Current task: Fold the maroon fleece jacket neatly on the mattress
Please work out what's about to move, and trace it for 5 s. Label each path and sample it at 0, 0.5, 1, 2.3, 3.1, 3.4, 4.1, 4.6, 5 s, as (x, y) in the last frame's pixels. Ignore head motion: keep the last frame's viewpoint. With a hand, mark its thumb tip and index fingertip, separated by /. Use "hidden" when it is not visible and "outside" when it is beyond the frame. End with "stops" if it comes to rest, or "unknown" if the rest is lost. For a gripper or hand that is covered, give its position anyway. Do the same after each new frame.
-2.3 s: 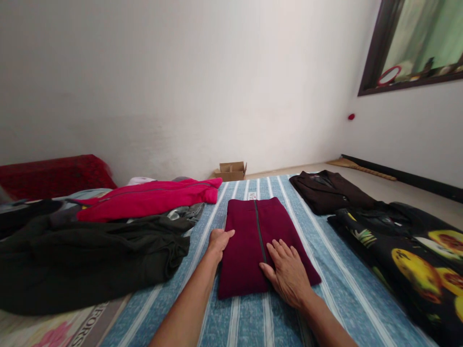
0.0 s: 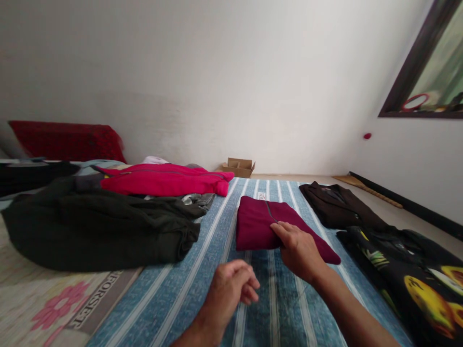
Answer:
maroon fleece jacket: (275, 225) (268, 247) (258, 227) (264, 249) (269, 251) (270, 255) (268, 247) stops
left hand: (255, 271)/(258, 286) (276, 265)/(285, 248) (258, 203)/(244, 194) (279, 242)/(268, 229) (234, 228)/(232, 219) (227, 220)/(225, 215) (236, 213)/(234, 210) (235, 214)/(234, 210) (237, 211)/(238, 207)
right hand: (289, 244)/(270, 228) (270, 277)/(255, 260) (273, 262)/(282, 242) (285, 258)/(291, 244) (298, 240)/(300, 237) (291, 218)/(293, 219) (280, 211)/(280, 214) (278, 206)/(280, 208) (284, 206)/(285, 207)

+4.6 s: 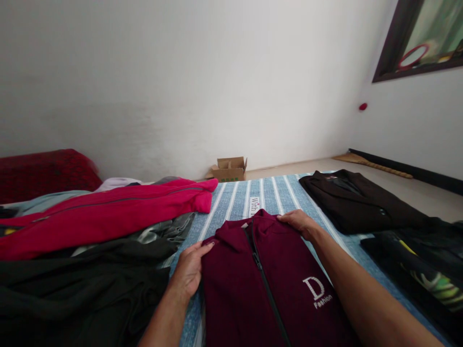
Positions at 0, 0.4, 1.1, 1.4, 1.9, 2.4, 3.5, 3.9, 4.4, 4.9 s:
maroon fleece jacket: (268, 285) (270, 284) (274, 291) (277, 290) (275, 288) stops
left hand: (217, 247)/(216, 240) (219, 242)/(221, 235) (243, 239)/(244, 226) (269, 240)/(265, 230) (262, 238)/(264, 237) (266, 237)/(268, 240) (264, 238)/(274, 235) (268, 238)/(276, 238) (265, 246)/(277, 242) (276, 254)/(275, 251)
right hand: (276, 219)/(279, 223) (285, 216)/(285, 219) (283, 219)/(278, 215) (279, 227)/(274, 227) (280, 231)/(281, 233) (281, 227)/(283, 229) (284, 225)/(283, 229) (283, 224)/(270, 224) (278, 237)/(271, 239) (280, 236)/(273, 240)

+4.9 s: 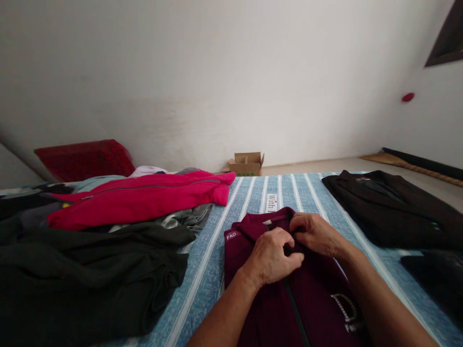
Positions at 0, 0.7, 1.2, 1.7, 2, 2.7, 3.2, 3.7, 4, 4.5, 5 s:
maroon fleece jacket: (291, 289) (289, 288) (290, 286) (288, 287) (288, 287) (287, 287) (288, 286) (286, 284) (286, 283) (285, 283) (282, 283)
left hand: (295, 255)/(295, 252) (272, 238)/(275, 227) (247, 238)/(261, 220) (249, 238)/(248, 243) (256, 251)/(248, 251) (262, 256)/(256, 222) (246, 213)/(242, 214) (252, 216)/(250, 213) (255, 213)/(254, 208) (250, 213)/(250, 207) (251, 221)/(255, 210)
right hand: (300, 237)/(292, 240) (296, 242)/(288, 244) (299, 247)/(286, 248) (293, 246)/(283, 246) (284, 243)/(281, 245) (266, 252)/(279, 255) (268, 255)/(276, 257) (271, 258)/(277, 258) stops

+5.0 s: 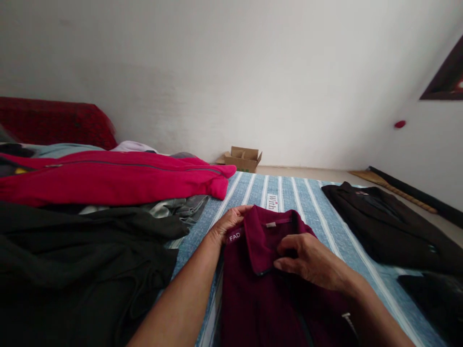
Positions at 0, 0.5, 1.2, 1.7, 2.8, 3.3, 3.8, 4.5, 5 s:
left hand: (256, 221)/(258, 210) (256, 217)/(255, 213) (254, 215)/(254, 211) (253, 217)/(251, 214) (255, 221)/(254, 218) (244, 223)/(251, 209) (250, 220)/(248, 212) (243, 220)/(247, 217) (254, 227)/(261, 216)
right hand: (278, 265)/(282, 267) (281, 214)/(276, 206) (290, 221)/(286, 221) (288, 222)/(277, 220) (262, 219)/(255, 215) (261, 217)/(256, 213) (263, 214)/(257, 214) (265, 213)/(261, 215) (264, 212)/(258, 212)

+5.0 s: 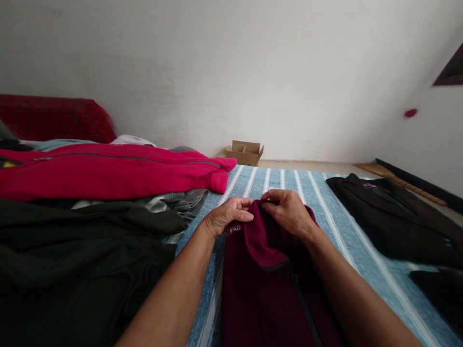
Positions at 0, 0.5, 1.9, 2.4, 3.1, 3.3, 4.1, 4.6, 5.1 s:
left hand: (254, 222)/(262, 209) (254, 223)/(262, 212) (242, 220)/(251, 223) (244, 220)/(253, 223) (253, 218)/(258, 217) (257, 216)/(261, 214) (257, 214)/(265, 206) (255, 227)/(268, 226) (250, 234)/(266, 226)
right hand: (265, 206)/(259, 205) (262, 207)/(258, 208) (259, 209)/(253, 211) (258, 208)/(254, 214) (260, 206)/(257, 215) (263, 203)/(256, 211) (280, 226)/(284, 227) (277, 258)/(280, 249) (287, 253)/(279, 264)

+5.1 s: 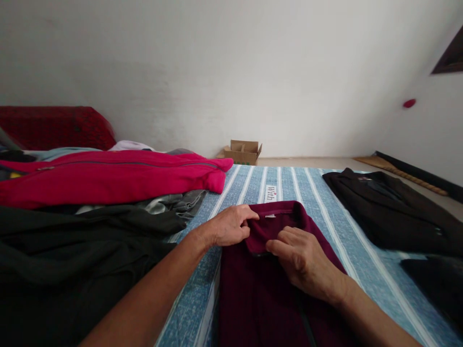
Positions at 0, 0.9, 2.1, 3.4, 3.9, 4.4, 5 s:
maroon fleece jacket: (287, 283) (289, 301) (291, 313) (292, 310) (291, 308) (292, 295) (292, 295)
left hand: (245, 231)/(261, 223) (262, 254)/(257, 229) (274, 282)/(271, 255) (286, 247)/(266, 247) (281, 251)/(268, 251) stops
right hand: (278, 247)/(272, 258) (281, 266)/(267, 260) (297, 277)/(286, 255) (295, 278)/(281, 259) (301, 273)/(289, 265) (289, 209)/(282, 207) (286, 205)/(283, 205)

